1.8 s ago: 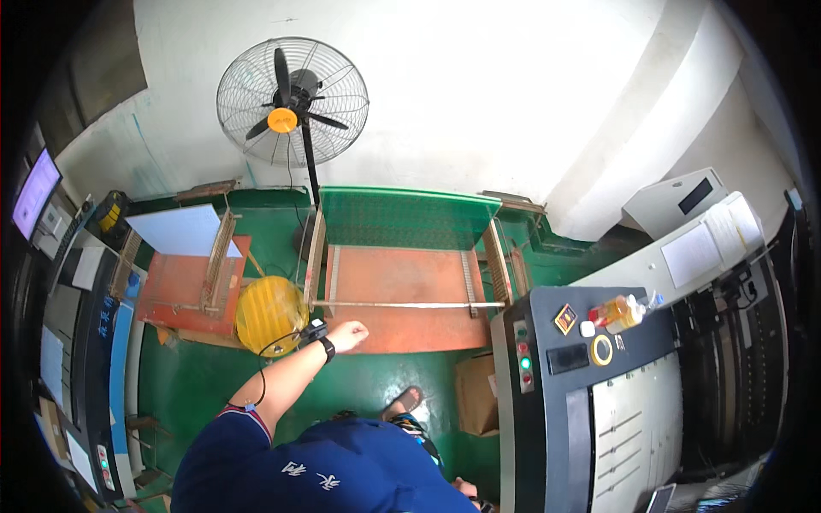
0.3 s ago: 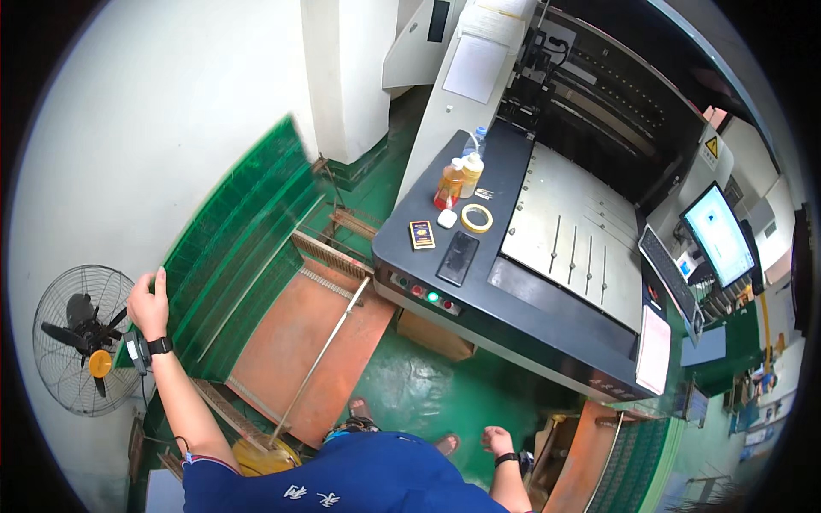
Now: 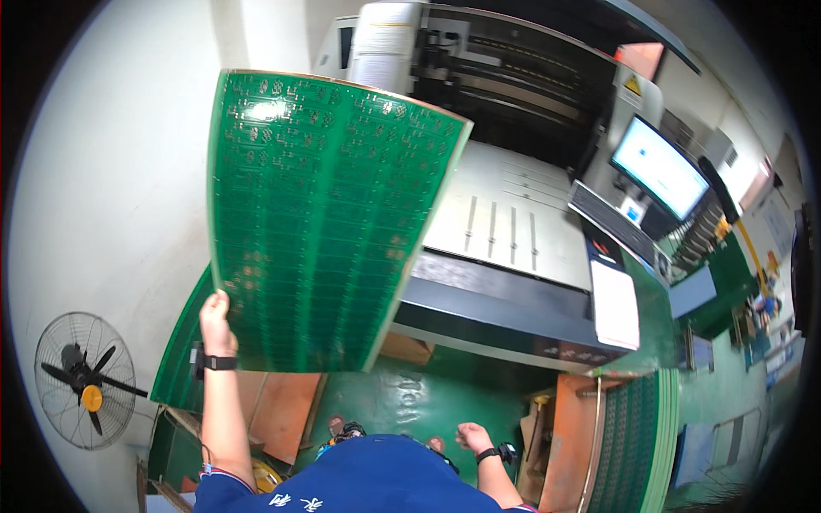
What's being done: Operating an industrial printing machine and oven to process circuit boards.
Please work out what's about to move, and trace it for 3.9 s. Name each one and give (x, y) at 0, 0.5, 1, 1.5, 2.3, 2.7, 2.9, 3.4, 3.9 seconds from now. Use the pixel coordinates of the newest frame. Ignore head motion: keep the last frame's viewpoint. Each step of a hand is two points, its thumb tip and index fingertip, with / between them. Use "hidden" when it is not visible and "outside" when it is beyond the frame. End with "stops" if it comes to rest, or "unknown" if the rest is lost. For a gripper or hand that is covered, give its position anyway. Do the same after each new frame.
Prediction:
green circuit board panel: (321, 218) (504, 280) (519, 241) (483, 190) (474, 189) stops
left hand: (220, 289)/(230, 294) (423, 282)/(430, 294) (446, 234)/(458, 241) (461, 241)/(459, 232) (452, 240)/(450, 233) stops
right hand: (461, 428)/(457, 428) (535, 407)/(518, 407) (552, 336)/(546, 336) (525, 245)/(524, 245) (517, 247)/(520, 240) (531, 271)/(532, 259) (537, 279)/(538, 265) (557, 320)/(559, 311) (564, 333)/(564, 333)

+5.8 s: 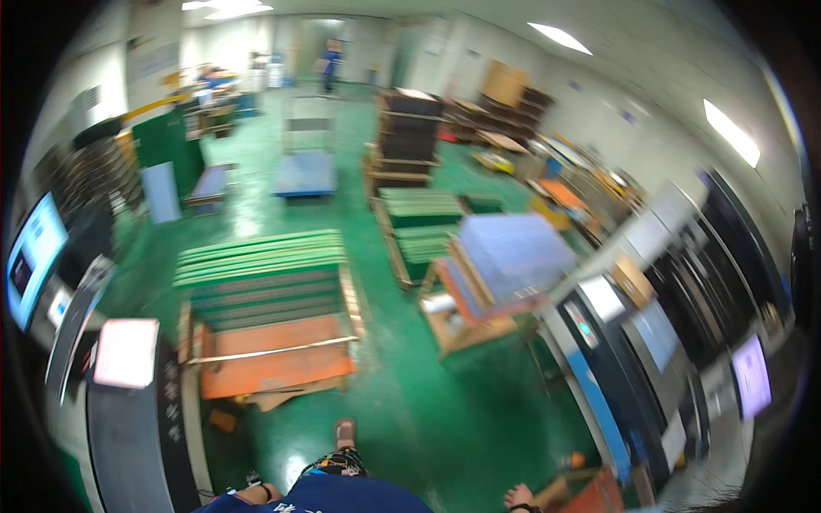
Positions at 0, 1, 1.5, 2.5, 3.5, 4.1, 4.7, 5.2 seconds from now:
pale blue circuit board panel: (655, 333) (655, 333) (655, 333) (655, 333) (660, 336) (671, 340) (648, 347) (651, 326)
left hand: (272, 496)/(275, 499) (483, 399)/(478, 400) (602, 363)/(597, 364) (613, 343)/(615, 339) (618, 343)/(619, 337) (657, 316)/(653, 321) (628, 328)/(624, 333) (624, 348)/(626, 344)
right hand: (513, 483)/(506, 484) outside (584, 492)/(580, 492) (645, 382)/(642, 384) (685, 365)/(681, 367) (655, 400)/(654, 407) (650, 401)/(644, 404) (639, 375)/(641, 377)

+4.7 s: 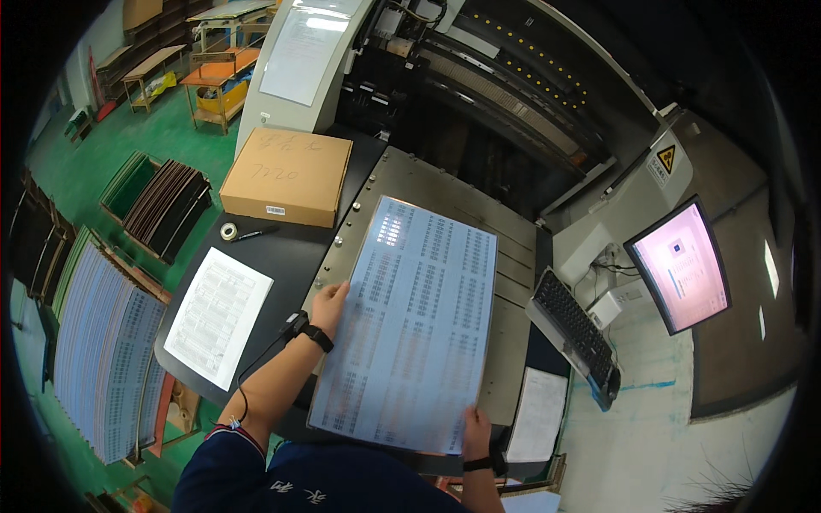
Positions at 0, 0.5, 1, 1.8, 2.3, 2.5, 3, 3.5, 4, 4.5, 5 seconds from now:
pale blue circuit board panel: (413, 321) (408, 248) (400, 248) (353, 301) stops
left hand: (348, 285)/(349, 298) (357, 343)/(359, 329) (351, 341)/(354, 325) (369, 366)/(370, 359) (376, 366)/(376, 359) (380, 367)/(380, 361) (381, 366)/(382, 360) (378, 366)/(379, 358) (378, 362)/(379, 356) (379, 365)/(379, 360) (363, 406)/(362, 401)
right hand: (471, 407)/(463, 407) (435, 340)/(442, 333) (425, 353)/(436, 333) (266, 453)/(261, 443) (237, 471)/(240, 464) (236, 474)/(233, 466) (239, 483)/(239, 474) (238, 484)/(229, 471) (248, 510)/(222, 492) outside outside

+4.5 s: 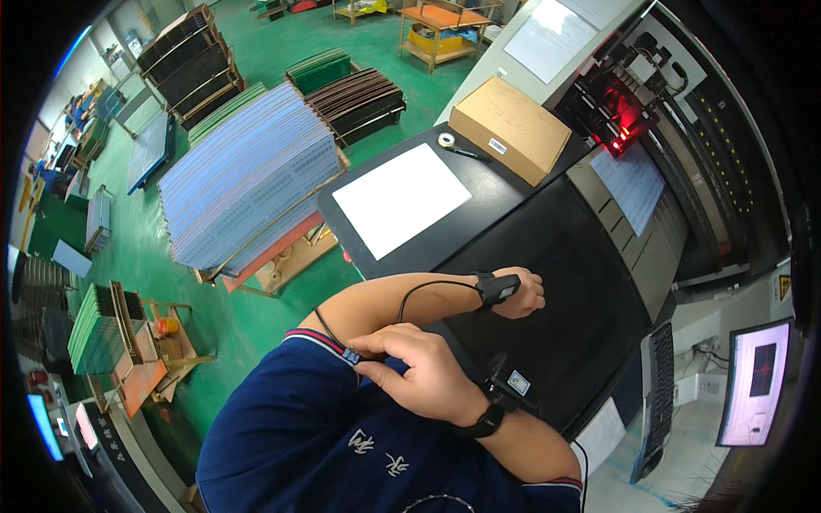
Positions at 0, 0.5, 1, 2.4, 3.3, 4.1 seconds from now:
left hand: (532, 309)/(534, 306) (501, 336)/(502, 331) (397, 402)/(396, 396) (267, 493)/(272, 492) (241, 498)/(248, 498) outside
right hand: (365, 369)/(356, 346) (333, 475)/(328, 464) outside (204, 380)/(205, 375) (170, 393)/(176, 391) (140, 445)/(143, 445)

